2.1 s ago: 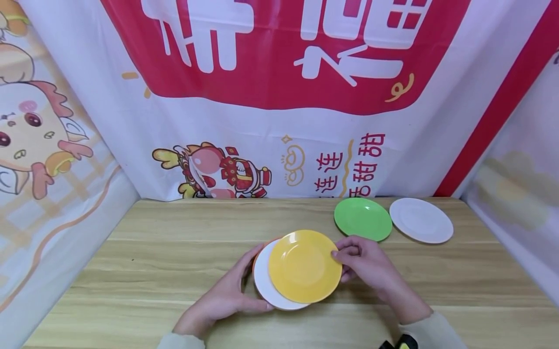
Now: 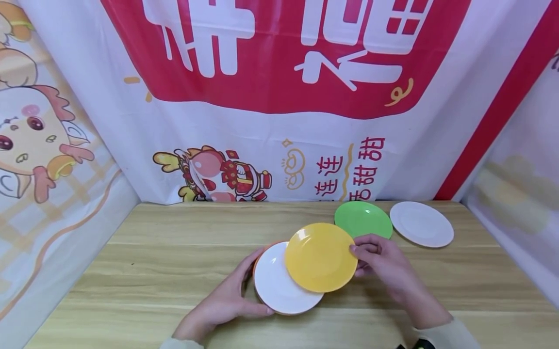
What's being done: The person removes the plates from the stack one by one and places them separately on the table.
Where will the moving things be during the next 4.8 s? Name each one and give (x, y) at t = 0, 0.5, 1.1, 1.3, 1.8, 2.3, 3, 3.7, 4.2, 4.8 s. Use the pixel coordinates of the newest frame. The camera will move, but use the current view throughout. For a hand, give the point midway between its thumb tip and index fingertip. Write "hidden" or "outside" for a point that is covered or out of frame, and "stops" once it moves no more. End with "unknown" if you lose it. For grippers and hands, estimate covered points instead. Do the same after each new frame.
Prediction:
yellow plate: (321, 257) (339, 255) (368, 257) (375, 257) (394, 253) (409, 261) (424, 269) (432, 273) (433, 275) (436, 276)
right hand: (345, 245) (365, 246) (393, 251) (398, 251) (418, 249) (431, 255) (447, 265) (457, 272) (458, 271) (464, 275)

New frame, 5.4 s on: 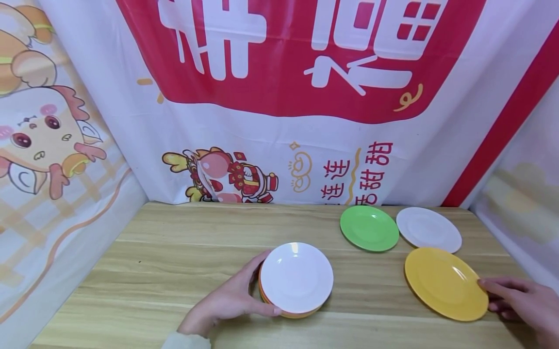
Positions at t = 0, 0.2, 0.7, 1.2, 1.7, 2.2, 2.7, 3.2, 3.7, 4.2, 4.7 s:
white plate: (297, 278) (297, 278) (297, 278) (297, 278) (297, 278) (297, 278) (297, 277) (297, 277) (300, 277) (305, 277) (312, 276)
right hand: (473, 284) (474, 283) (478, 280) (468, 254) (376, 250) (341, 255) (323, 267) (322, 274) (325, 273) (329, 270) (335, 265)

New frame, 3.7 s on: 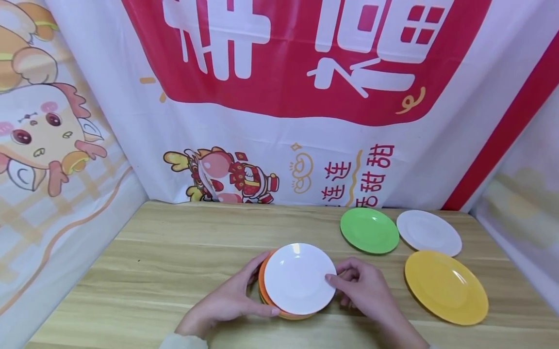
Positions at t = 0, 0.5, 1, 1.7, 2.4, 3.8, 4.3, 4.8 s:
white plate: (300, 278) (305, 279) (312, 278) (323, 275) (337, 271) (362, 265) (368, 275) (369, 282)
right hand: (326, 274) (330, 271) (336, 267) (347, 263) (360, 258) (387, 254) (391, 260) (389, 266)

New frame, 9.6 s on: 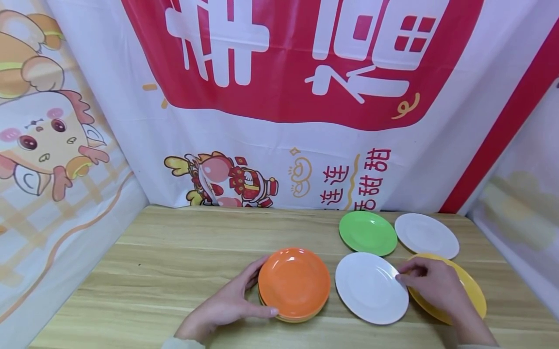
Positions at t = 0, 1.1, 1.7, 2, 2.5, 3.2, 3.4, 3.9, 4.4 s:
right hand: (393, 274) (395, 277) (390, 271) (355, 260) (320, 265) stops

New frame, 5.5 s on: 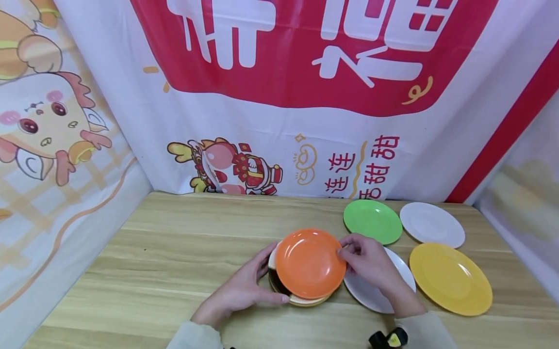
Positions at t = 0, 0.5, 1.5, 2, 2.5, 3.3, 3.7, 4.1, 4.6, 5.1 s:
orange plate: (311, 263) (311, 258) (322, 223) (322, 217) (320, 217) (316, 218) stops
right hand: (333, 249) (333, 245) (343, 227) (343, 223) (340, 224) (336, 226) (336, 228) (336, 228) (337, 226) (326, 245)

